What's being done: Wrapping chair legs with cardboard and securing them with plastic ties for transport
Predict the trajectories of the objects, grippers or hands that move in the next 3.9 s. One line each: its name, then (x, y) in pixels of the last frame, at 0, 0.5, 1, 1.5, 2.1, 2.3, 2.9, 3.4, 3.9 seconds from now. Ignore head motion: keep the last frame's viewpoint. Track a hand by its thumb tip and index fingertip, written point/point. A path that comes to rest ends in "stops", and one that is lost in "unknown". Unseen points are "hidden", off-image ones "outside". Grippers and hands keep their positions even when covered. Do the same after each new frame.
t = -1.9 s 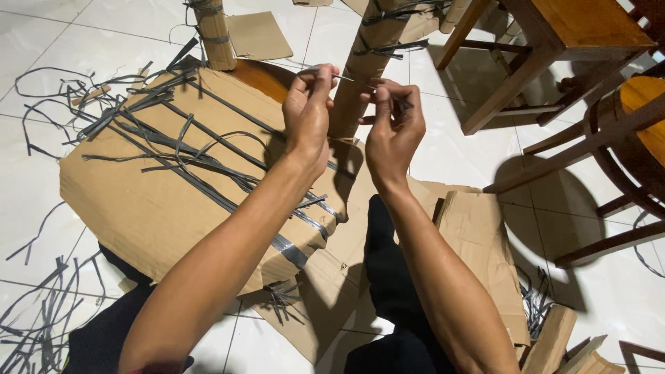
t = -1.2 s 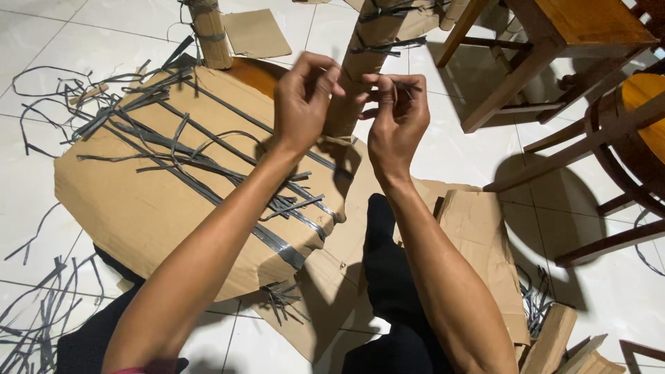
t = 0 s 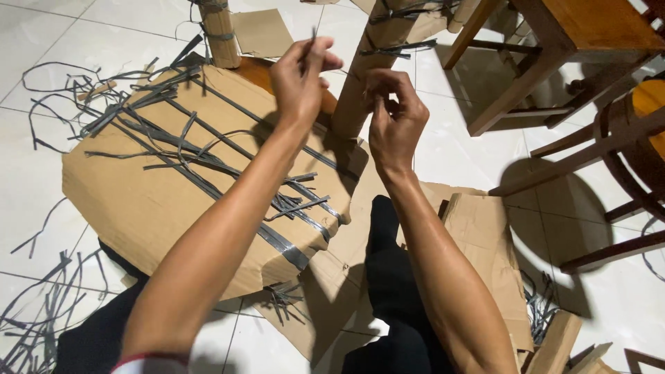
short black plastic tie: (351, 75) (370, 77) (376, 76) (368, 79) (367, 81) (364, 81) (359, 80) (357, 77) (359, 85)
left hand: (327, 44)/(333, 43) (376, 78)/(379, 69) (353, 87)/(357, 76) (351, 89)/(357, 71) (356, 85)/(357, 82) (356, 83)/(358, 80) (350, 79)/(353, 70) (359, 86)/(356, 88) (354, 96)/(355, 90)
right hand: (369, 88)/(365, 73) (361, 94)/(359, 84) (367, 86)/(365, 80) (370, 91)/(365, 80) (371, 75)/(376, 73) (367, 77)/(374, 77) (364, 87)/(363, 85) (371, 85)/(363, 82) (356, 85)/(361, 83)

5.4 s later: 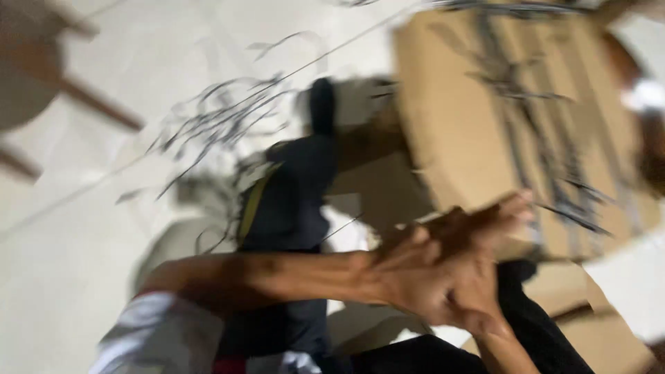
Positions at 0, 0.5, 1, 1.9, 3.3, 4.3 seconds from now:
black plastic tie: hidden (166, 260) (166, 260) (181, 254) (628, 240) (622, 163)
left hand: (497, 335)/(519, 232) (398, 271)/(378, 262) (310, 325)/(301, 259) (178, 256)/(176, 239) (525, 246)/(532, 219) (614, 66)/(597, 68)
right hand: (464, 253)/(484, 211) (381, 228)/(396, 253) (318, 292)/(303, 266) (376, 282)/(371, 300) (632, 219)/(577, 226) (613, 199)/(582, 200)

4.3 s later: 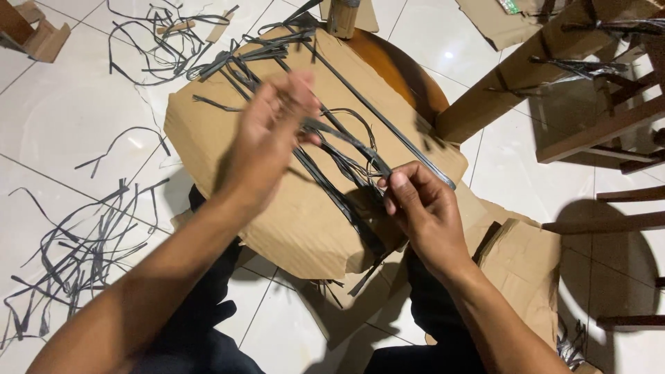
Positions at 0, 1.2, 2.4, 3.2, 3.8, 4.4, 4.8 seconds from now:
black plastic tie: (372, 156) (390, 175) (395, 171) (393, 174) (392, 175) (453, 177) (531, 210)
thin black plastic strip: hidden hidden hidden hidden hidden (289, 135) (218, 124)
left hand: (305, 96)/(318, 85) (384, 181)/(385, 175) (390, 184)/(384, 171) (386, 188)/(382, 182) (386, 184)/(384, 180) (241, 88)/(245, 83) (166, 68)/(165, 71)
right hand: (394, 178)/(381, 186) (392, 175)/(403, 167) (393, 180)/(395, 176) (393, 181)/(390, 179) (401, 180)/(391, 181) (540, 148)/(538, 160) (635, 184)/(619, 196)

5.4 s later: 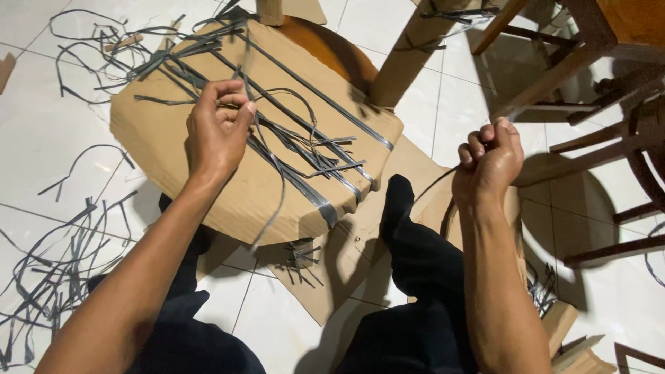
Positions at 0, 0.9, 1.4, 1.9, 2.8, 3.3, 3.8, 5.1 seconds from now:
black plastic tie: (460, 166) (432, 208) (444, 104) (426, 84) (413, 96) (393, 104) (405, 105) (399, 90)
thin black plastic strip: (260, 135) (269, 98) stops
left hand: (247, 108)/(234, 86) (398, 269)/(382, 282) (349, 139)/(357, 136) (368, 45)/(387, 30) (362, 79)/(359, 81) (378, 113)/(377, 109) (400, 87)/(390, 90) (343, 60)/(365, 76)
right hand: (506, 119)/(505, 125) (496, 132)/(488, 134) (444, 63)/(440, 66) (416, 61)/(410, 63) (421, 108)/(411, 88) (405, 99)/(401, 87) (399, 103)/(391, 97) (441, 94)/(422, 95)

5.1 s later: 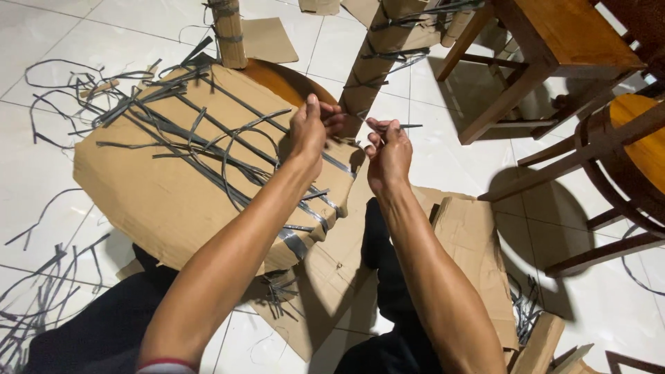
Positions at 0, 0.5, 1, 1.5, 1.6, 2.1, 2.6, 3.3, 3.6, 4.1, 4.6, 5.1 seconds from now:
black plastic tie: (362, 121) (364, 114) (356, 120) (351, 116) (349, 120) (344, 119) (339, 115) (357, 118) (358, 112) (354, 110) (354, 114) (359, 115)
left hand: (308, 97)/(329, 110) (311, 87)/(326, 101) (315, 90)/(330, 107) (315, 91)/(330, 109) (315, 92)/(330, 109) (315, 91)/(330, 108) (315, 92)/(330, 108) (355, 112)/(360, 122) (353, 97)/(353, 100) (342, 111)/(348, 106) (344, 110)/(346, 107) (350, 111)/(347, 111)
right hand: (401, 122)/(384, 124) (365, 123)/(367, 111) (369, 114)/(366, 110) (365, 119)/(362, 114) (365, 114)/(361, 112) (356, 125)/(355, 113) (358, 119)/(355, 115) (351, 120)/(351, 117) (354, 129)/(353, 112) (358, 122)/(355, 113) (358, 120)/(355, 115) (360, 115)/(367, 109)

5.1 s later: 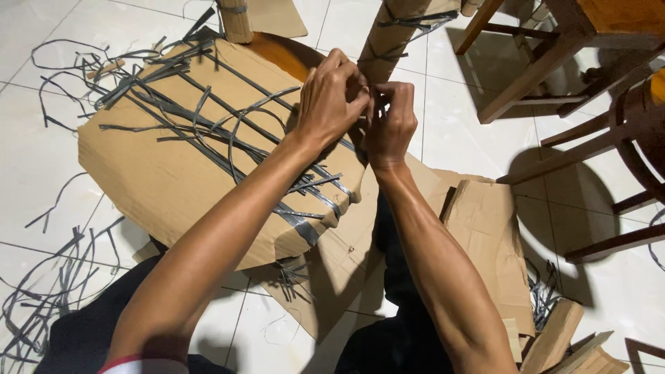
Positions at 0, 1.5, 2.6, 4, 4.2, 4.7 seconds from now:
black plastic tie: (371, 92) (367, 95) (352, 86) stops
left hand: (362, 87)/(358, 88) (338, 67)/(338, 66) (307, 249)/(294, 172) (282, 283)/(286, 222) (233, 222)/(235, 178) (116, 138)/(133, 146)
right hand: (372, 92)/(380, 86) (379, 92)/(378, 97) (278, 206)/(278, 190) (246, 272)/(250, 283) (244, 249)/(250, 259) (329, 227)/(320, 225)

